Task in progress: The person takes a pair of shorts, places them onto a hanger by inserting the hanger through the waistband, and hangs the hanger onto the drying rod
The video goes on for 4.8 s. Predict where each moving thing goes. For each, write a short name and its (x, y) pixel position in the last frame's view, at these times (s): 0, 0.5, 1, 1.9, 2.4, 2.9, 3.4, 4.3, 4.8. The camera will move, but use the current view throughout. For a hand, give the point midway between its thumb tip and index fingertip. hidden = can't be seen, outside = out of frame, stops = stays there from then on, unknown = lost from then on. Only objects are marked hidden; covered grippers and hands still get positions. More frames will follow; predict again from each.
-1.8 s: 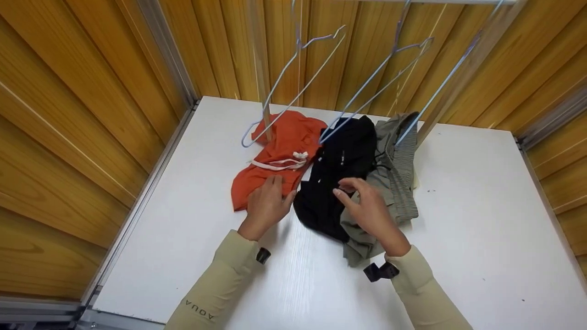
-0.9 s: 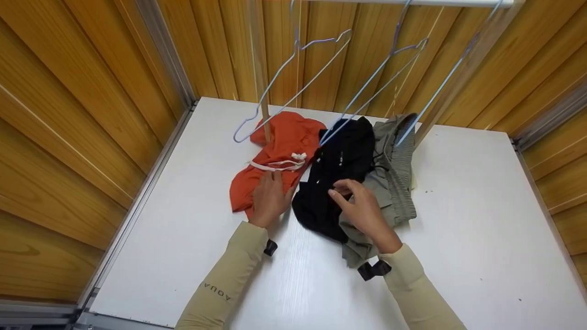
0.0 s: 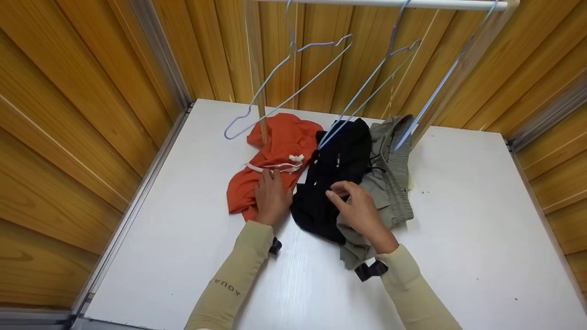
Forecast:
orange shorts with white drawstring: (276, 159) (276, 160) (277, 160) (279, 161) (289, 163) (301, 169) (304, 174) (314, 195) (316, 205)
left hand: (289, 182) (284, 182) (287, 177) (300, 174) (311, 181) (318, 188) (320, 194) (307, 186) (296, 176)
right hand: (334, 194) (333, 195) (333, 194) (331, 184) (332, 179) (338, 183) (342, 192) (363, 189) (373, 180)

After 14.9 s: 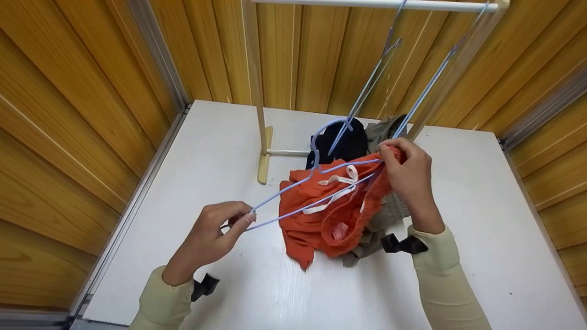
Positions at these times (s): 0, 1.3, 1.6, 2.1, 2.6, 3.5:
light blue wire hanger: (315, 189) (310, 191) (316, 193) (327, 188) stops
left hand: (259, 223) (245, 229) (249, 232) (263, 226) (270, 222) (271, 220)
right hand: (387, 147) (389, 154) (386, 150) (361, 158) (354, 162) (357, 171)

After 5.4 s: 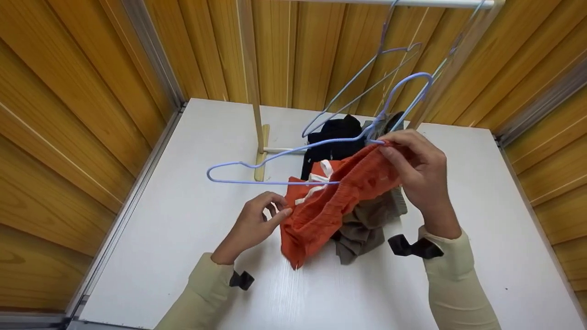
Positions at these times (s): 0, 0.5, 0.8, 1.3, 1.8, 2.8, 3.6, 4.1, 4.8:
orange shorts with white drawstring: (330, 199) (331, 199) (332, 199) (334, 197) (332, 197) (318, 203) (310, 198) (318, 203) (325, 210)
light blue wire hanger: (341, 159) (341, 158) (342, 158) (346, 155) (353, 157) (357, 166) (348, 174) (348, 177) (340, 182)
left hand: (294, 212) (304, 222) (308, 222) (309, 217) (296, 210) (259, 199) (239, 187) (254, 188) (271, 199)
right hand: (387, 147) (389, 147) (388, 148) (394, 147) (402, 146) (397, 158) (386, 166) (382, 171) (372, 172)

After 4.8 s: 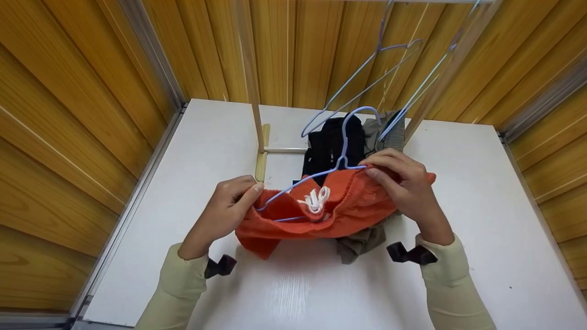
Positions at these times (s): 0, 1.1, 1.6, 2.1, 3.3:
light blue wire hanger: (338, 182) (342, 180) (336, 181) (335, 181) (309, 176)
left hand: (268, 199) (282, 215) (275, 213) (278, 216) (270, 212)
right hand: (370, 171) (376, 168) (384, 171) (384, 171) (377, 164)

